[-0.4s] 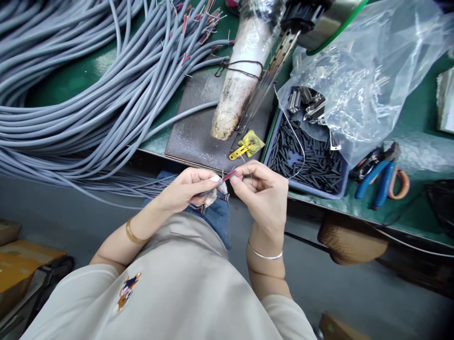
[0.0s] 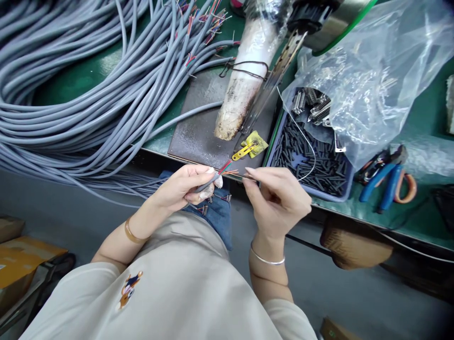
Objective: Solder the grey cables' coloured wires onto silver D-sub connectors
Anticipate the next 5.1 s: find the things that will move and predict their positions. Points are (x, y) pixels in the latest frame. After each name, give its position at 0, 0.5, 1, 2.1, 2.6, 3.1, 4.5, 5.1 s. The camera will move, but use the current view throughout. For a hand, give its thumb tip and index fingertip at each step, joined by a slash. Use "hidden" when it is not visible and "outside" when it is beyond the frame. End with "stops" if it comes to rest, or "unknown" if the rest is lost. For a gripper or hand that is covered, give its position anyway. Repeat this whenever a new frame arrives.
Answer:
grey cable with coloured wire ends: (211, 179) (215, 179) (216, 184) (218, 187) (220, 190) (222, 193) stops
thin solder wire: (312, 149) (302, 149) (299, 150) (298, 150) (299, 150) (296, 152) stops
left hand: (221, 173)/(216, 188) (228, 177)/(219, 191) (228, 180)/(219, 195) (228, 186)/(222, 200) (232, 191)/(224, 203) (228, 195)/(228, 200) (226, 195)/(231, 202) (225, 202)/(238, 198)
right hand: (246, 179)/(243, 171) (233, 179)/(230, 183) (231, 177)/(231, 178) (230, 181)/(228, 180) (234, 186)/(231, 187) (236, 189)/(234, 191) stops

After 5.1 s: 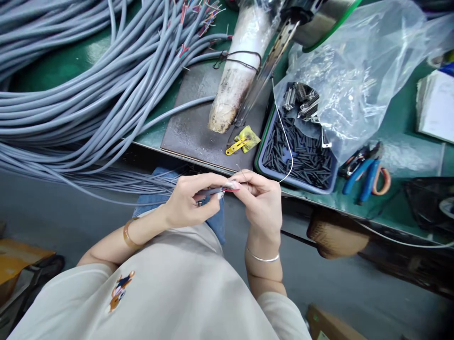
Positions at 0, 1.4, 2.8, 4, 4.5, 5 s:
grey cable with coloured wire ends: (217, 190) (216, 180) (208, 166) (198, 170) (196, 167) (193, 162)
silver D-sub connector: hidden hidden hidden (297, 127) (333, 130) hidden
thin solder wire: (289, 147) (294, 149) (322, 129) (286, 122) (299, 130) hidden
left hand: (219, 196)/(232, 191) (225, 182)/(219, 184) (214, 169)/(206, 174) (207, 171)/(198, 174) (205, 169)/(198, 171) (201, 163)/(192, 166)
right hand: (227, 182)/(225, 185) (223, 179)/(221, 174) (307, 153)/(314, 156) (294, 137)/(296, 137) (326, 138)/(335, 142) unknown

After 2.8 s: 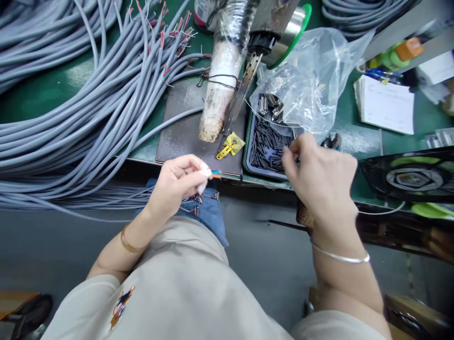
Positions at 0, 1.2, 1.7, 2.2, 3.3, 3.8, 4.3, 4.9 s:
grey cable with coloured wire ends: (206, 174) (195, 179) (194, 176) (190, 172) (214, 186) (205, 177) (208, 180) (183, 199)
silver D-sub connector: hidden (272, 129) (300, 130) hidden (227, 167) (235, 167) (241, 167) (244, 173)
thin solder wire: (292, 130) (263, 126) (275, 132) hidden (257, 152) (264, 149) (253, 152) (265, 159)
left hand: (211, 176)/(204, 181) (204, 179)/(196, 182) (202, 177)/(195, 179) (198, 171)/(189, 176) (225, 185)/(219, 186) (216, 174)/(205, 180) (218, 180)/(213, 185) (197, 203)/(194, 211)
right hand: (284, 150)/(290, 153) (271, 138)/(273, 138) (296, 137)/(303, 140) unknown

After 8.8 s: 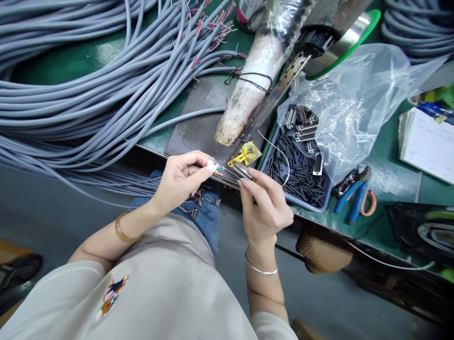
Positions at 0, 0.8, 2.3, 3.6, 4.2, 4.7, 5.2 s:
grey cable with coloured wire ends: (211, 167) (222, 168) (223, 163) (223, 162) (219, 168) (220, 164) (223, 162)
silver D-sub connector: (242, 172) (237, 166) (236, 163) (236, 161) (232, 164) (232, 162) (234, 161)
thin solder wire: (284, 156) (277, 155) stops
left hand: (221, 170)/(214, 176) (231, 169)/(224, 175) (230, 164)/(222, 172) (231, 164)/(223, 171) (232, 172)/(221, 174) (230, 166)/(220, 170) (231, 163)/(222, 169)
right hand: (242, 184)/(239, 182) (244, 181)/(248, 188) (239, 181)/(242, 187) (236, 176)/(239, 181) (239, 176)/(243, 179) (236, 177)/(239, 182) (234, 175)/(239, 179)

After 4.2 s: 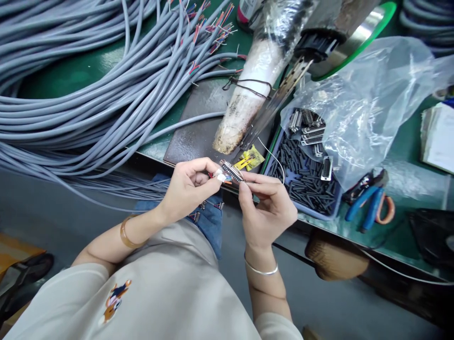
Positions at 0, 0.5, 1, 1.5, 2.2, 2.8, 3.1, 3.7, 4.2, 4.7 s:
left hand: (231, 181)/(219, 183) (229, 175)/(218, 179) (230, 172)/(221, 177) (227, 173)/(220, 178) (227, 171)/(218, 177) (227, 174)/(218, 177) (228, 181)/(219, 182) (229, 175)/(217, 176) stops
right hand: (240, 184)/(243, 188) (236, 185)/(238, 192) (234, 183)/(238, 188) (235, 183)/(237, 189) (234, 181)/(237, 186) (233, 183)/(236, 186) (237, 182)/(240, 186) (236, 179)/(236, 183) stops

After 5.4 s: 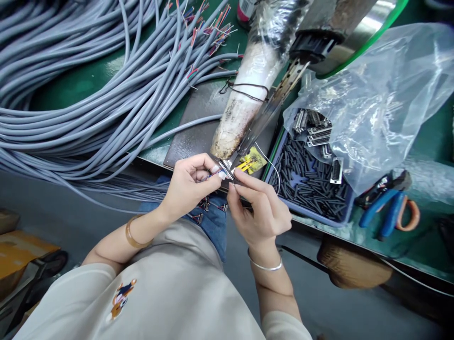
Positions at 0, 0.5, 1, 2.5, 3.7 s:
grey cable with coloured wire ends: (219, 175) (220, 190) (213, 186) (222, 188) (215, 187)
silver D-sub connector: (226, 170) (227, 179) (224, 180) (228, 176) (222, 175)
thin solder wire: (274, 167) (281, 173) (282, 179) (278, 165) (270, 169)
left hand: (230, 176)/(214, 177) (233, 198)/(217, 192) (220, 189)/(210, 189) (235, 192)/(218, 185) (218, 188)/(220, 189)
right hand: (228, 184)/(230, 188) (235, 192)/(236, 197) (279, 212)/(297, 209) (233, 190)/(232, 192) (231, 190)/(233, 194)

